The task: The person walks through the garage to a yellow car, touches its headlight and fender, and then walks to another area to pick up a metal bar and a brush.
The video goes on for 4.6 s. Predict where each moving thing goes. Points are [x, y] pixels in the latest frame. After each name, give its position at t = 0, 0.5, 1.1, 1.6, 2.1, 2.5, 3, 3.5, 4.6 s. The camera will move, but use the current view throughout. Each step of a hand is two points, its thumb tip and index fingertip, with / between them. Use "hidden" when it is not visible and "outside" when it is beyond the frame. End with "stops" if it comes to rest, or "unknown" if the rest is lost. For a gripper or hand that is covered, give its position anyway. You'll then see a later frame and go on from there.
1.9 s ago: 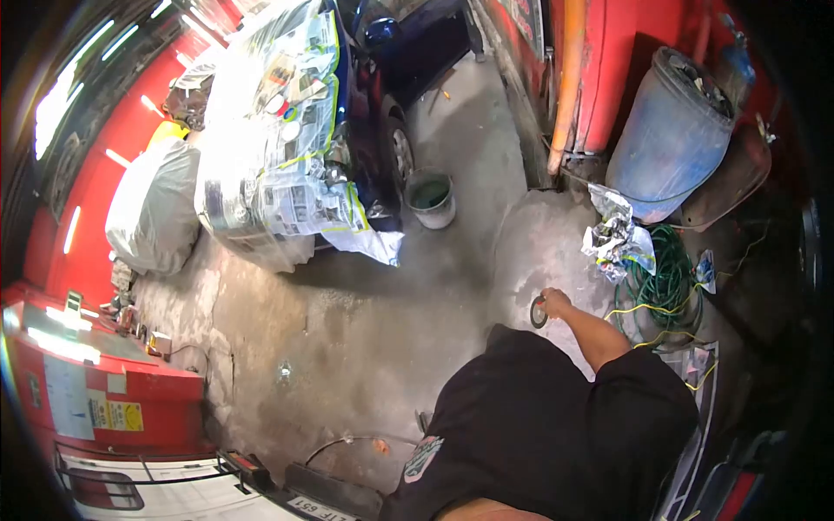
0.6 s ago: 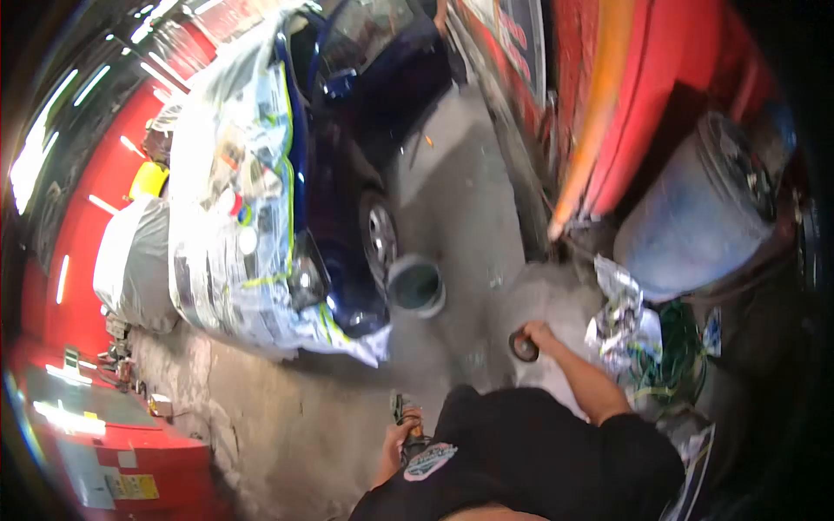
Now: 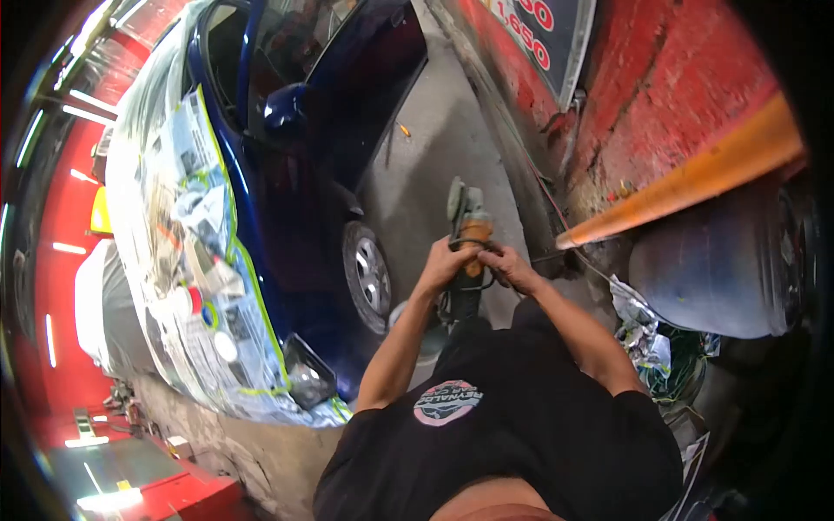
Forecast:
orange angle grinder with wrapped cord: [470, 245] [470, 66] [451, 5] outside outside outside outside outside [377, 6]
round cutting disc: [502, 272] [485, 93] [465, 7] outside outside outside outside outside outside
dark blue car door: [341, 85] [341, 85] [346, 28] [345, 16] outside outside outside outside outside
left hand: [477, 247]/[477, 241] [473, 67]/[466, 61] outside outside outside outside outside outside [376, 8]/[375, 11]
right hand: [482, 253]/[476, 245] [473, 70]/[468, 79] outside/[451, 5] outside outside outside outside [361, 0]/[367, 1] [372, 6]/[377, 6]

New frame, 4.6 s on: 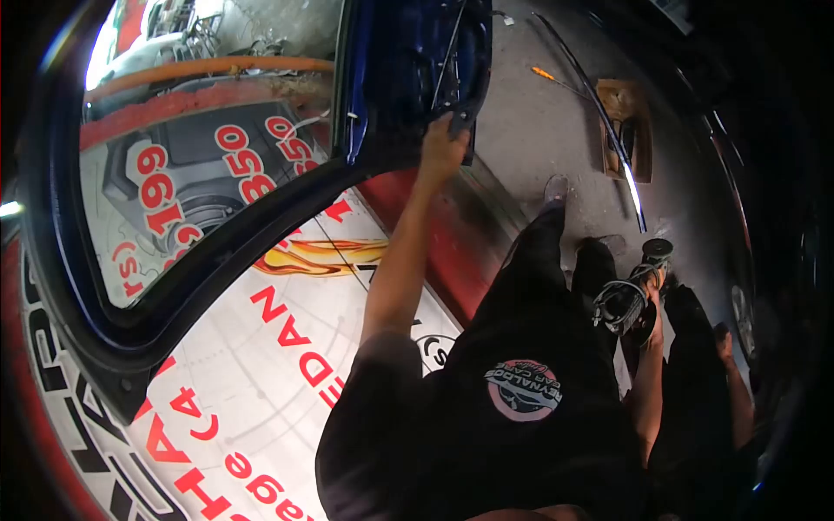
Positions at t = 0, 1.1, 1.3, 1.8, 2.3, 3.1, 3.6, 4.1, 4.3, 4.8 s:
orange angle grinder with wrapped cord: [636, 284] [625, 306] [629, 309] [635, 320] [636, 321] [628, 318] [621, 306] [623, 301] [624, 304] [621, 314]
round cutting disc: [648, 322] [630, 344] [637, 346] [637, 357] [644, 354] [635, 349] [630, 337] [632, 337] [629, 341] [627, 348]
dark blue car door: [341, 98] [356, 61] [350, 69] [350, 69] [350, 69] [352, 74] [354, 110] [353, 94] [361, 85] [408, 38]
left hand: [463, 128]/[450, 110] [444, 65]/[440, 57] [513, 142]/[514, 138] [477, 218]/[482, 215] [428, 215]/[431, 206] [265, 215]/[263, 202] [127, 321]/[123, 267] [129, 306]/[120, 257] [127, 467]/[59, 357] unknown
right hand: [649, 284]/[638, 285] [639, 305]/[627, 316] [642, 308]/[632, 317] [649, 319]/[637, 331] [654, 316]/[641, 323] [645, 315]/[632, 321] [640, 300]/[625, 292] [641, 299]/[626, 298] [639, 305]/[625, 306] [640, 310]/[626, 308]

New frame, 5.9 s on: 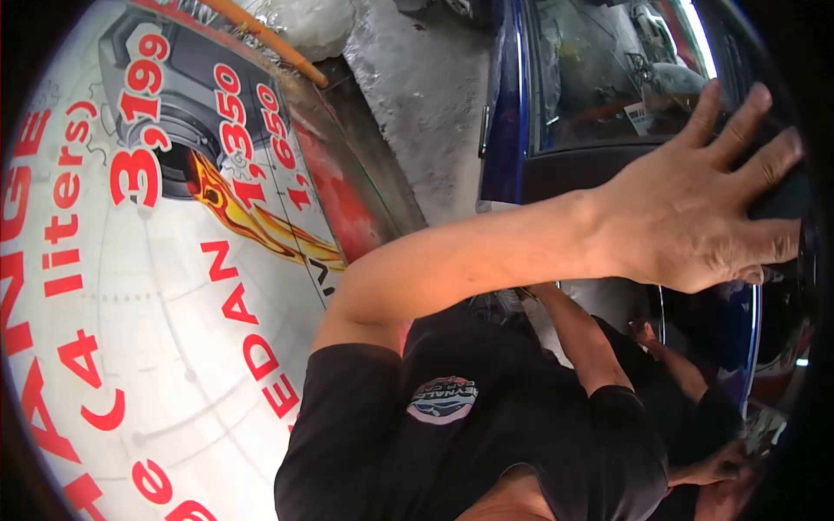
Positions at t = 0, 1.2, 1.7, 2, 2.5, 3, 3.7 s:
orange angle grinder with wrapped cord: [502, 303] [418, 95] [353, 11] outside outside outside outside
dark blue car door: [547, 91] [606, 67] [606, 67] [606, 67] [606, 67] [606, 67] hidden
right hand: [636, 327]/[626, 317] [429, 76]/[423, 87] outside/[356, 14] outside outside outside outside

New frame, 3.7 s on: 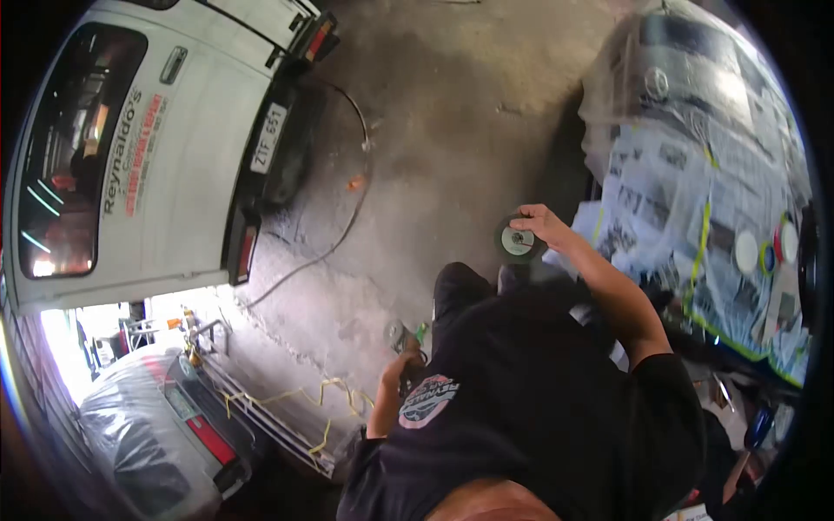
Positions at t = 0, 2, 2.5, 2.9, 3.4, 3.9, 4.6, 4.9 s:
orange angle grinder with wrapped cord: [409, 357] hidden hidden hidden [212, 40] [196, 51] [180, 64] [176, 64]
round cutting disc: [519, 238] outside outside outside [240, 7] [211, 27] [195, 34] [186, 38]
right hand: [514, 223]/[514, 224] outside outside outside [237, 7]/[239, 7] [209, 27]/[210, 26] [193, 33]/[194, 33] [185, 36]/[186, 36]

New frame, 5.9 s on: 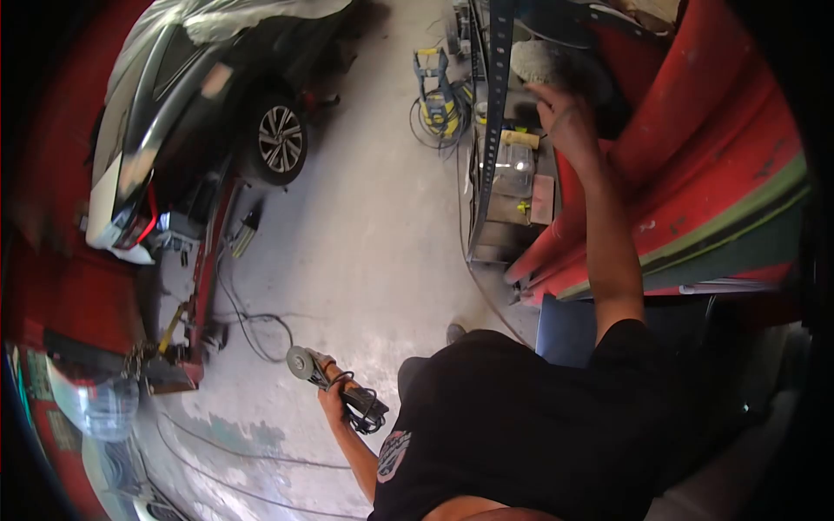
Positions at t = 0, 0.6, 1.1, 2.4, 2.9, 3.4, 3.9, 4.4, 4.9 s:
orange angle grinder with wrapped cord: [339, 388] [330, 153] outside outside outside hidden hidden hidden hidden
round cutting disc: [525, 104] [512, 88] [502, 78] hidden hidden hidden hidden hidden hidden
left hand: [341, 376]/[342, 370] [333, 147]/[341, 145] outside outside [460, 291]/[462, 288] [629, 482]/[644, 487] [690, 414]/[688, 410] [704, 385]/[699, 385] [769, 373]/[767, 372]
right hand: [547, 97]/[539, 79] [506, 81]/[506, 74] [523, 71]/[525, 71] [552, 142]/[561, 135] [545, 433]/[550, 397] [643, 486]/[653, 462] [585, 499]/[583, 494] [726, 455]/[724, 455] [722, 452]/[718, 453]

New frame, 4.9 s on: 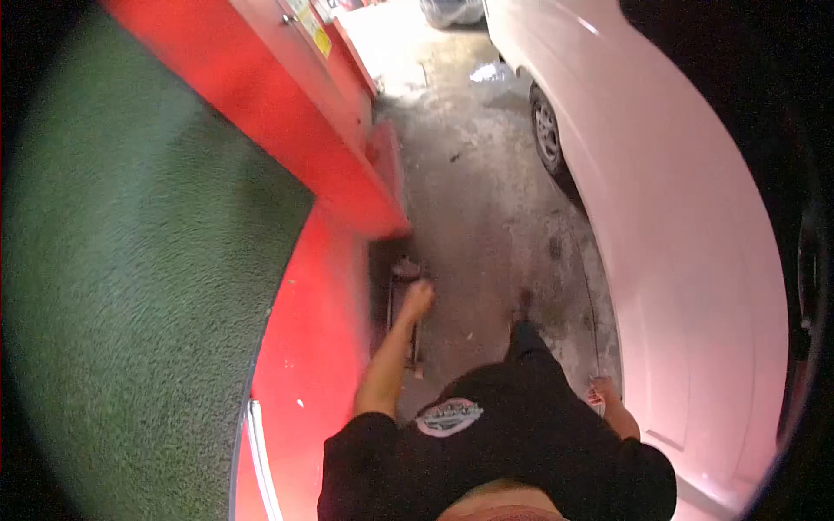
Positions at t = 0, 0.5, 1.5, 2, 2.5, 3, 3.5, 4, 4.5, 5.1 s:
left hand: [430, 288]/[429, 292] [433, 260]/[432, 263] [411, 72]/[411, 75] [392, 44]/[392, 46] [384, 24]/[383, 27] [368, 14]/[367, 16] outside outside outside outside
right hand: [589, 375]/[588, 378] [521, 139]/[522, 141] [480, 52]/[482, 55] [439, 23]/[438, 24] [432, 13]/[433, 15] outside outside outside outside outside

